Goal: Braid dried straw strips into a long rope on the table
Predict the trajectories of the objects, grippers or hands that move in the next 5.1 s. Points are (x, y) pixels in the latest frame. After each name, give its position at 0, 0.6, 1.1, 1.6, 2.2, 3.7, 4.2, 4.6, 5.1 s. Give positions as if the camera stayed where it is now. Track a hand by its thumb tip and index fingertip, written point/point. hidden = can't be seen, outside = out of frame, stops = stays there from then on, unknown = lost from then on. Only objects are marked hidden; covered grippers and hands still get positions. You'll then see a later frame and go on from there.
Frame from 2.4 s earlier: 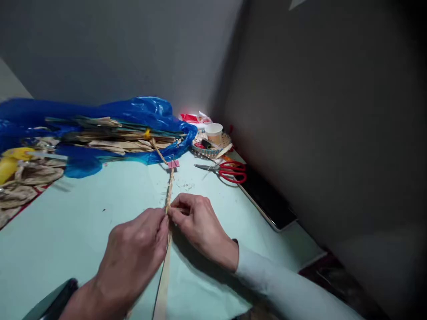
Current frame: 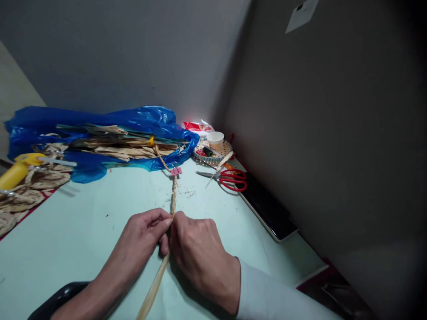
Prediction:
left hand: (177, 220)/(175, 232) (175, 216)/(171, 222) (177, 218)/(172, 221) (178, 222)/(170, 219) (175, 218)/(169, 212) unknown
right hand: (174, 235)/(171, 235) (167, 219)/(166, 227) (170, 224)/(163, 223) (170, 223)/(170, 230) (178, 220)/(179, 227) (175, 223)/(178, 227) (171, 218)/(175, 222) (169, 217)/(177, 219) (181, 221)/(177, 227)

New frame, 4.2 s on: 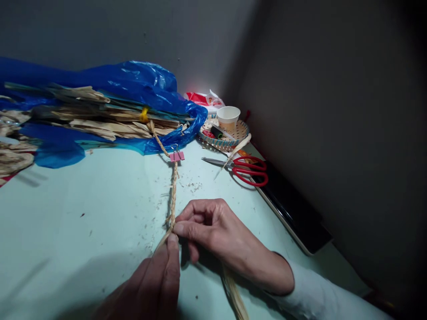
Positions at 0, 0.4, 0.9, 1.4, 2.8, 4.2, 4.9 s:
right hand: (170, 230)/(175, 236) (165, 235)/(178, 232) (184, 232)/(179, 239) (186, 237)/(186, 251) (167, 239)/(169, 213) (177, 230)/(177, 243) (175, 236)/(178, 244)

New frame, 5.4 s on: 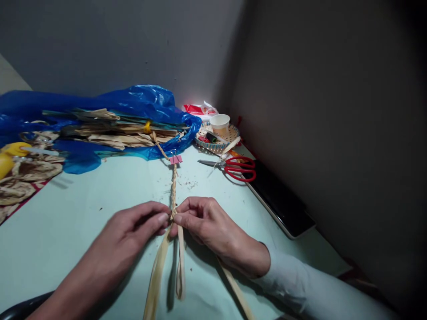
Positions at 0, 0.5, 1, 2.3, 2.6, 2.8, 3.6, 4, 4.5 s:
left hand: (173, 212)/(174, 216) (180, 221)/(171, 230) (176, 227)/(182, 230) (176, 224)/(181, 224) unknown
right hand: (169, 216)/(174, 222) (182, 221)/(181, 232) (180, 238)/(176, 238) (177, 215)/(172, 213) (171, 217)/(175, 208) (161, 218)/(167, 226) (168, 221)/(172, 230) (175, 224)/(176, 231) (174, 228)/(175, 231)

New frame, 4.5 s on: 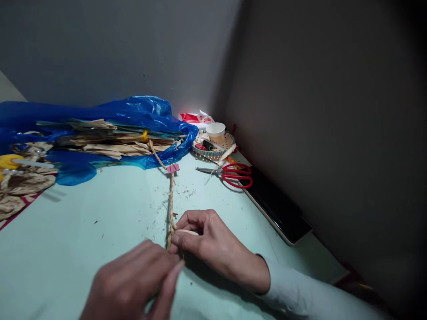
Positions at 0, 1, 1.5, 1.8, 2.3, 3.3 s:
right hand: (174, 240)/(175, 244) (176, 237)/(177, 249) (176, 237)/(178, 245) (176, 237)/(178, 244) (177, 233)/(175, 244) (188, 254)/(187, 260)

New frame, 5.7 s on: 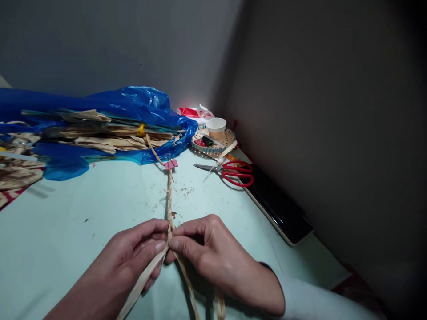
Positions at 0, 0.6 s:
left hand: (171, 233)/(174, 225) (173, 240)/(176, 244)
right hand: (169, 241)/(160, 265) (176, 243)/(191, 268)

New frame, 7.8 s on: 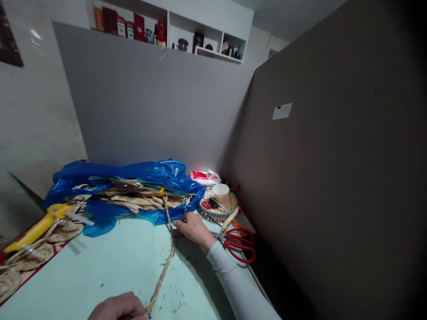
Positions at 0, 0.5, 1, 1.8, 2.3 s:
braided straw rope: hidden (148, 260) (128, 231) (177, 221) (177, 216)
right hand: (175, 222)/(178, 229) (177, 225)/(175, 228) (175, 218)/(176, 220) (183, 204)/(179, 203) (188, 195)/(189, 190)

